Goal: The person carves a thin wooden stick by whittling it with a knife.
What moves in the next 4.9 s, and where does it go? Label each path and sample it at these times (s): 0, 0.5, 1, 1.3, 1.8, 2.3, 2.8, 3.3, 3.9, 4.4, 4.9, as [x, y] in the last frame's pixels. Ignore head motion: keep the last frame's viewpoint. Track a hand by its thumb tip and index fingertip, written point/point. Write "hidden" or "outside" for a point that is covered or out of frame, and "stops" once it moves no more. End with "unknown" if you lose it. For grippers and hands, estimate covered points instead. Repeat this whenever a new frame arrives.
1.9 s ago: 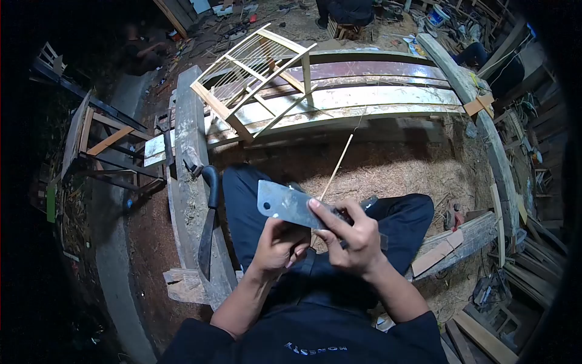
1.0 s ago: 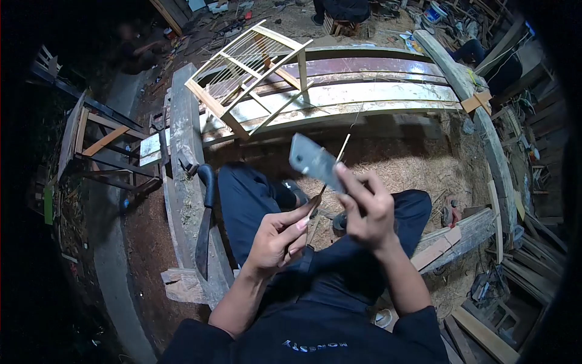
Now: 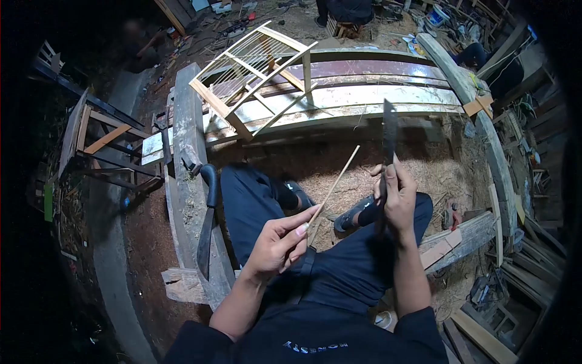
steel cleaver with a hole in the blade: [388, 150] [356, 182] [315, 186] [309, 194] [312, 189] [339, 173] [343, 179] [316, 190] [326, 183] [315, 193] [320, 183]
thin wooden stick: [321, 207] [320, 205] [311, 202] [310, 203] [309, 204] [312, 209] [315, 204] stops
left hand: [304, 226]/[318, 206] [318, 211]/[323, 195] [313, 202]/[318, 192] [310, 198]/[314, 204] [309, 197]/[312, 207] [316, 204]/[320, 194] stops
right hand: [381, 170]/[382, 148] [367, 190]/[342, 202] [325, 204]/[324, 189] [317, 209]/[318, 193] [319, 203]/[320, 189] [339, 187]/[342, 177] [344, 187]/[341, 178] [323, 204]/[322, 189] [331, 197]/[333, 183] [323, 206]/[322, 191] [327, 200]/[328, 186]

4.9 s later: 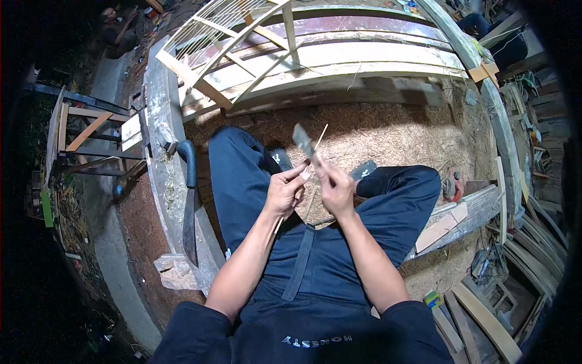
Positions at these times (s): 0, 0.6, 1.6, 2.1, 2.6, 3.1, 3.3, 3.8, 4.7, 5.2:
steel cleaver with a hole in the blade: [310, 152] [310, 155] [328, 141] [328, 143] [320, 149] [311, 162] [323, 144] [362, 146] [329, 149] [308, 161]
left hand: [308, 174]/[309, 163] [309, 181]/[312, 178] [312, 181]/[314, 166] [312, 180]/[312, 165] [308, 178]/[310, 165] [309, 179]/[309, 164] [311, 181]/[310, 167] [318, 185]/[316, 169] [310, 178]/[313, 164] [306, 171]/[310, 163]
right hand: [319, 172]/[320, 156] [321, 174]/[323, 157] [335, 160]/[335, 145] [333, 161]/[335, 147] [329, 167]/[330, 151] [321, 177]/[321, 159] [334, 160]/[336, 145] [360, 153]/[347, 158] [331, 167]/[323, 159] [319, 181]/[317, 165]

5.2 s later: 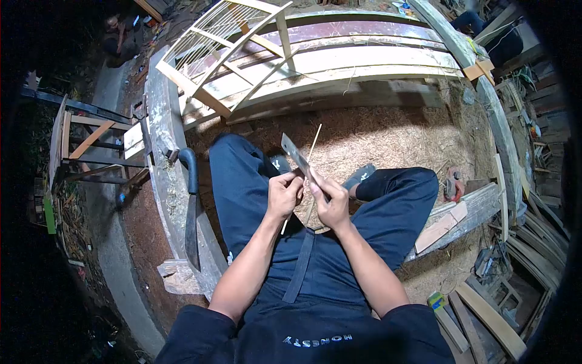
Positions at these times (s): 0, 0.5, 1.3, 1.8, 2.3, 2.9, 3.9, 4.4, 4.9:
steel cleaver with a hole in the blade: [304, 166] [317, 151] [309, 158] [308, 155] [320, 145] [319, 148] [304, 168] [306, 159] [307, 161]
left hand: [303, 175]/[307, 167] [308, 175]/[313, 177] [307, 173]/[309, 163] [308, 173]/[313, 172] [309, 178]/[312, 168] [310, 179]/[314, 169] [306, 177]/[313, 171] [306, 178]/[315, 178] [306, 174]/[306, 190]
right hand: [315, 185]/[313, 169] [324, 172]/[326, 155] [318, 179]/[320, 162] [316, 177]/[318, 159] [327, 171]/[328, 155] [326, 171]/[328, 153] [317, 188]/[316, 170] [321, 184]/[320, 168] [318, 184]/[319, 166]

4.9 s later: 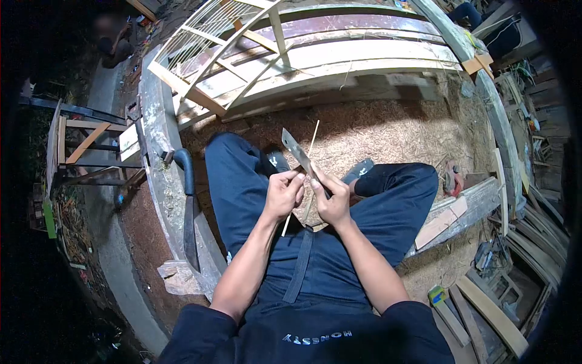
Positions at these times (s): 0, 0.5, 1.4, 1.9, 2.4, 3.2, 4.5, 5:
steel cleaver with a hole in the blade: [304, 160] [358, 130] [430, 133] [395, 128] [299, 195] [277, 175] [303, 159] [296, 179]
thin wooden stick: [301, 177] [306, 182] [330, 200] [314, 207] [300, 207] [275, 190] [286, 197] [287, 198]
left hand: [303, 173]/[303, 190] [305, 188]/[311, 171] [322, 216]/[332, 191] [319, 220]/[319, 185] [298, 214]/[312, 220] [282, 204]/[285, 201] [289, 211]/[297, 191] [292, 209]/[294, 205]
right hand: [316, 183]/[316, 164] [350, 145]/[352, 133] [376, 149]/[374, 120] [418, 178]/[357, 159] [325, 224]/[319, 188] [304, 200]/[294, 165] [324, 192]/[315, 157] [327, 202]/[315, 168]

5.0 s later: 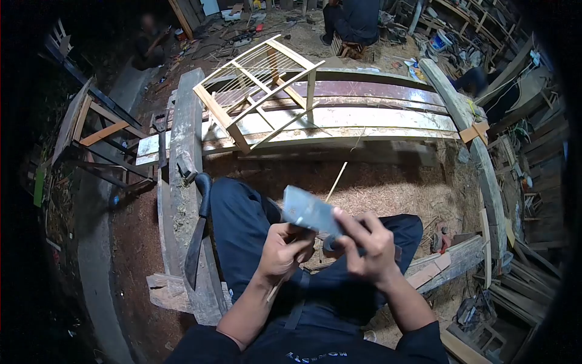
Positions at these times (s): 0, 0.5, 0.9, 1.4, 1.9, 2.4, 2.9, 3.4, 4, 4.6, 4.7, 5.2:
steel cleaver with a hole in the blade: [322, 217] [327, 211] [319, 227] [339, 195] [318, 226] [321, 227] [339, 199] [361, 181] [339, 145] [324, 135] [322, 138] [327, 144]
thin wooden stick: [311, 230] [311, 228] [311, 231] [310, 229] [307, 229] [311, 232] [312, 230] [301, 210] [299, 159] [315, 144] [316, 146] [313, 156]
left hand: [313, 239]/[316, 236] [314, 234]/[321, 226] [312, 236]/[320, 221] [315, 232]/[321, 230] [303, 228]/[312, 218] [307, 233]/[314, 212] [317, 231]/[322, 211] [303, 210]/[308, 192] [308, 149]/[310, 143] [315, 143]/[321, 134] [314, 142]/[320, 133] [318, 160]/[322, 145]
right hand: [341, 237]/[338, 209] [345, 232]/[343, 205] [340, 242]/[337, 215] [350, 220]/[353, 192] [339, 242]/[333, 216] [340, 244]/[332, 221] [358, 222]/[356, 197] [369, 191]/[349, 203] [342, 152]/[336, 149] [334, 154]/[332, 129] [331, 158]/[331, 132] [334, 161]/[335, 136]

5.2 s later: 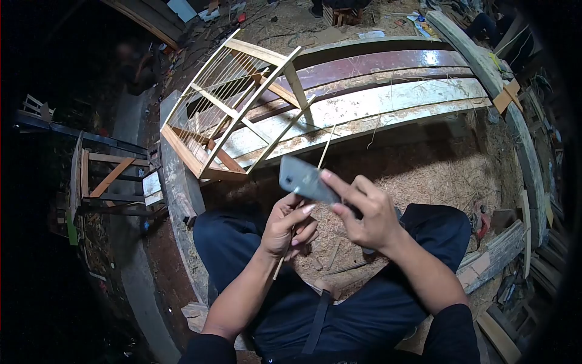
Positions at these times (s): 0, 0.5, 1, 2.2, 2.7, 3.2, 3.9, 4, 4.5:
steel cleaver with a hole in the blade: [317, 186] [338, 165] [319, 200] [334, 176] [330, 183] [332, 182] [332, 189] [347, 166] [326, 193]
thin wooden stick: [304, 201] [308, 209] [307, 208] [309, 214] stops
left hand: [309, 210]/[315, 178] [315, 210]/[322, 180] [307, 205]/[318, 185] [312, 202]/[324, 177] [316, 207]/[328, 180] [317, 205]/[328, 183] [318, 213]/[328, 185] [317, 208]/[330, 186] [310, 205]/[327, 192]
right hand: [332, 207]/[327, 173] [346, 191]/[345, 156] [338, 216]/[326, 187] [343, 199]/[339, 166] [341, 205]/[334, 175] [342, 203]/[338, 172] [344, 207]/[336, 179] [354, 190]/[353, 158] [339, 210]/[335, 180]

